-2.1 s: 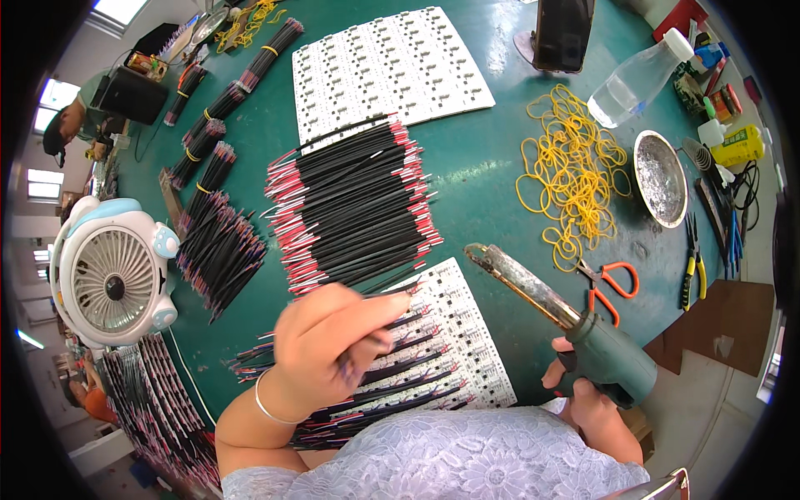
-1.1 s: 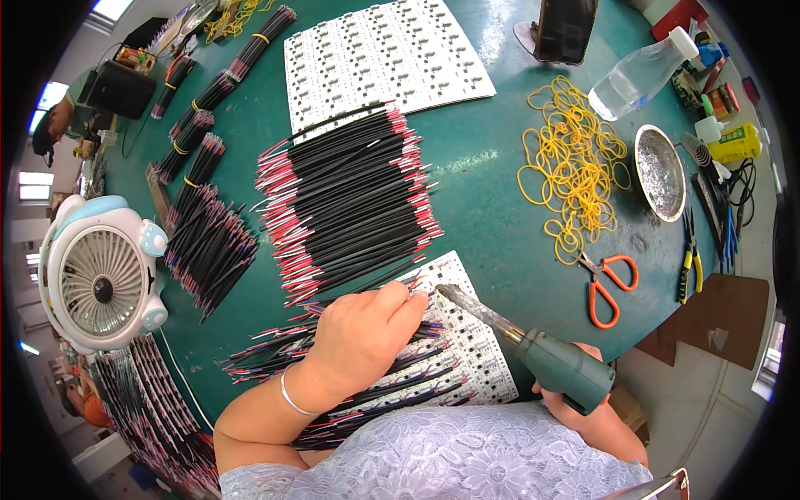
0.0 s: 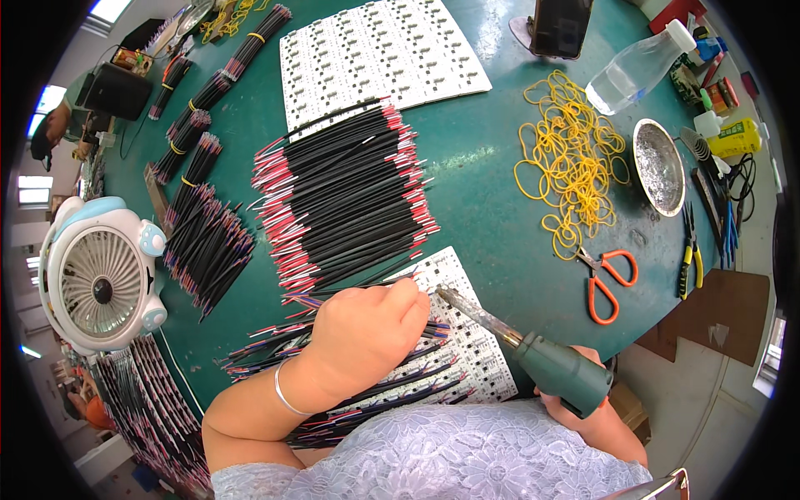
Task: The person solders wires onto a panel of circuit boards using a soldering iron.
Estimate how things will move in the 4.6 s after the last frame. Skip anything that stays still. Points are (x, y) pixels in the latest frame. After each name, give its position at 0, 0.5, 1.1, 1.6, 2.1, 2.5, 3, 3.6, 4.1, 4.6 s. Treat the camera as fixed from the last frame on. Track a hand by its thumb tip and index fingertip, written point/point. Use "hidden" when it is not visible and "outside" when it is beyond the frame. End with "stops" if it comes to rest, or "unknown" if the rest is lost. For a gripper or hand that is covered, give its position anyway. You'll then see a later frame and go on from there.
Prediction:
green soldering gun: (539, 356) (593, 341) (561, 362) (545, 361) (550, 374) (543, 371) (568, 372) (561, 383) (547, 381) (535, 385)
small bunch of black wires with colored tips: (372, 319) (375, 321) (383, 329) (381, 326) (382, 326) (382, 328) (385, 334) (392, 351) stops
left hand: (406, 319)/(419, 301) (401, 322)/(416, 306) (410, 329)/(426, 312) (414, 323)/(428, 309) (412, 325)/(428, 307) (414, 330)/(432, 312) (415, 336)/(420, 321) (418, 349)/(431, 334) (414, 347)/(435, 331) (411, 351)/(434, 332)
right hand: (539, 382)/(536, 366) (580, 383)/(572, 330) (550, 403)/(547, 363) (534, 398)/(545, 360) (534, 400)/(532, 380) (534, 397)/(536, 378) (546, 403)/(547, 382) (545, 422)/(542, 382) (534, 411)/(533, 392) (532, 405)/(533, 393)

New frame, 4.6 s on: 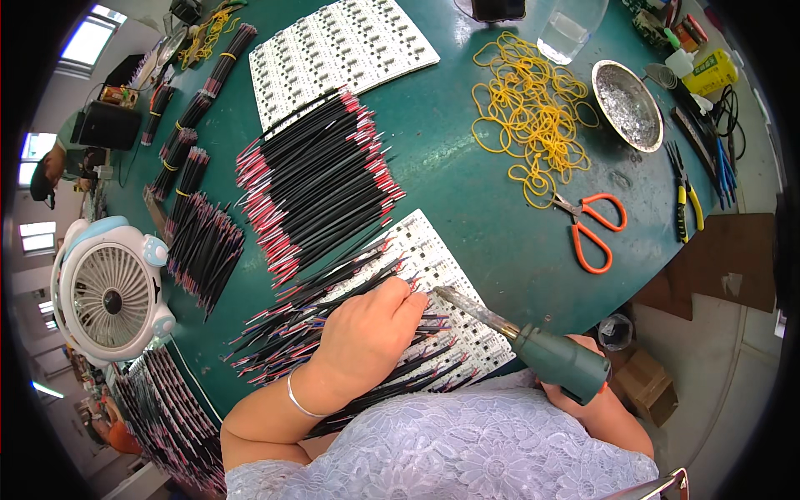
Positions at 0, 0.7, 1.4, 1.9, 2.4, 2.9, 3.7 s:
green soldering gun: (536, 349) (540, 349) (582, 350) (558, 353) (533, 344) (695, 206) (570, 364)
small bunch of black wires with colored tips: (379, 325) (381, 327) (383, 336) (380, 333) (379, 330) (387, 331) (394, 344)
left hand: (400, 323)/(419, 300) (402, 325)/(422, 303) (407, 325)/(427, 301) (403, 323)/(420, 305) (405, 319)/(418, 304) (420, 335)/(424, 312) (421, 333)/(434, 318)
right hand: (536, 370)/(536, 358) (534, 387)/(533, 364) (561, 375)/(552, 365) (546, 387)/(542, 360) (531, 377)/(530, 357) (679, 228)/(678, 211) (557, 387)/(550, 376)

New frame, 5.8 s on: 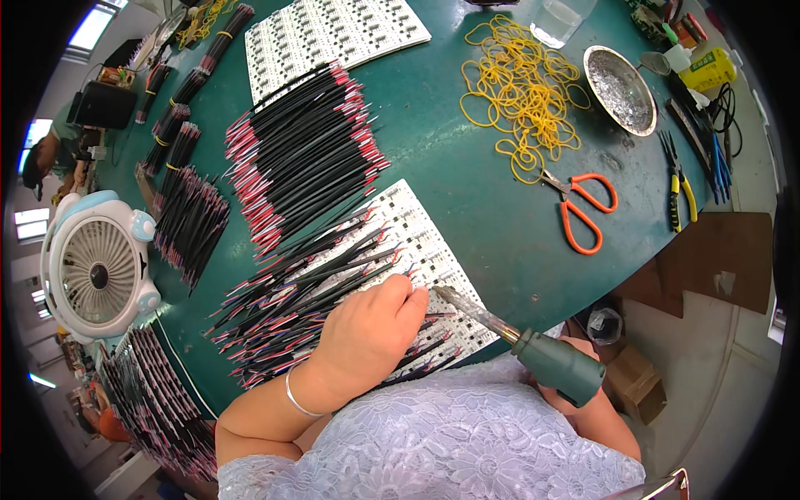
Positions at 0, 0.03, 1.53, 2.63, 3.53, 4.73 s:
green soldering gun: (536, 352) (538, 351) (532, 364) (568, 362) (565, 369) (565, 371)
small bunch of black wires with colored tips: (379, 321) (379, 322) (385, 336) (386, 336) (396, 343) (397, 342)
left hand: (407, 314)/(420, 296) (406, 314)/(419, 296) (415, 320)/(430, 310) (418, 326)/(427, 315) (429, 335)/(440, 329) (428, 336)/(441, 327)
right hand: (535, 378)/(527, 364) (535, 377)/(527, 363) (531, 399)/(533, 370) (547, 391)/(544, 362) (550, 393)/(547, 389) (548, 396)/(544, 390)

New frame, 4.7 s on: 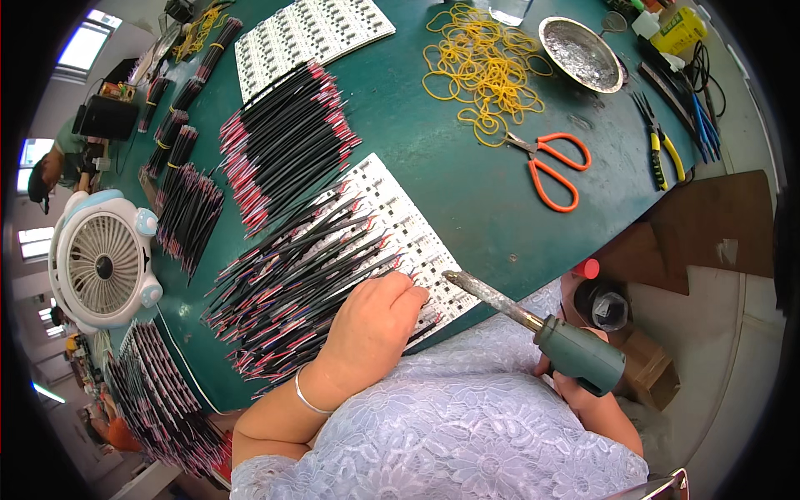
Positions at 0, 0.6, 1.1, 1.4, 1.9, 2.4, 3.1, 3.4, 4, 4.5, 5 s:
green soldering gun: (559, 340) (543, 342) (535, 342) (600, 286) (515, 213) (592, 239) (598, 324) (562, 355) (548, 355) (565, 358) (549, 358)
single black wire with colored tips: hidden hidden hidden hidden hidden (203, 195) (384, 316) (389, 315) stops
left hand: (410, 306)/(422, 296) (412, 308)/(424, 299) (414, 308)/(424, 299) (407, 311)/(418, 301) (352, 336)/(359, 323) (206, 186)/(204, 183) (415, 326)/(427, 315) (425, 320)/(435, 315) stops
right hand: (543, 368)/(538, 361) (535, 371)/(534, 359) (533, 377)/(534, 357) (591, 337)/(575, 284) (523, 248)/(491, 225) (591, 281)/(565, 245) (592, 366)/(578, 314) (548, 378)/(548, 372) (540, 378)/(538, 367) (547, 381)/(547, 370) (541, 387)/(538, 374)

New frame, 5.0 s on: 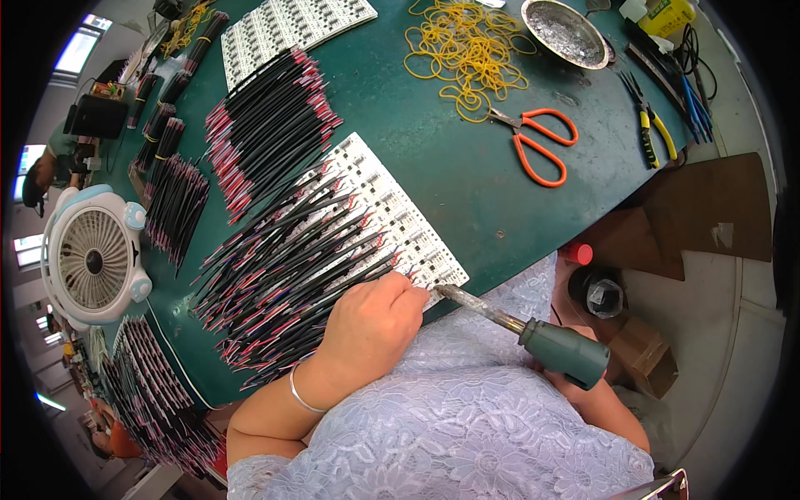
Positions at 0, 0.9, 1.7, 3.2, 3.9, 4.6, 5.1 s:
green soldering gun: (542, 341) (610, 268) (597, 200) (605, 200) (593, 187) (598, 81) (521, 166)
bunch of black wires with red and white tips: hidden hidden (271, 96) (176, 210) (148, 260) (265, 157) (302, 195)
left hand: (414, 305)/(424, 298) (286, 326)/(288, 310) (283, 100)/(277, 87) (193, 216)/(188, 216) (128, 248)/(126, 229) (316, 137)/(325, 116) (347, 185)/(353, 162)
right hand: (535, 372)/(532, 358) (603, 310)/(578, 275) (591, 241)/(573, 206) (603, 249)/(579, 214) (594, 236)/(569, 203) (603, 133)/(565, 112) (522, 204)/(506, 181)

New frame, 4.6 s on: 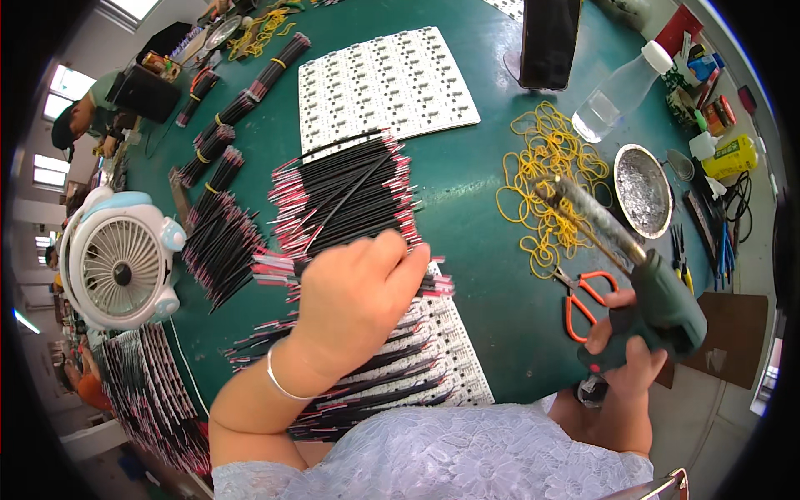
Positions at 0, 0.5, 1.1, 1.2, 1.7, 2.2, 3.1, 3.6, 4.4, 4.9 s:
green soldering gun: (655, 282) (567, 326) (538, 338) (540, 339) (550, 341) (553, 339) (542, 341) (553, 340) (561, 347) (676, 324)
bunch of black wires with red and white tips: (352, 275) (371, 298) (373, 299) (373, 300) (375, 300) (373, 298) (374, 297) (371, 293) (374, 297) (362, 318)
left hand: (406, 269)/(421, 252) (415, 300)/(425, 280) (415, 298)/(425, 280) (415, 298)/(425, 280) (417, 300)/(428, 280) (407, 312)/(429, 282) (406, 311)/(429, 283) (402, 304)/(430, 284) (413, 300)/(430, 285) (403, 319)/(409, 288)
right hand: (638, 338)/(618, 292) (557, 364)/(549, 332) (530, 366)/(531, 345) (526, 372)/(524, 352) (535, 369)/(533, 350) (540, 376)/(543, 345) (533, 368)/(535, 348) (538, 378)/(543, 348) (548, 375)/(554, 345) (654, 355)/(657, 326)

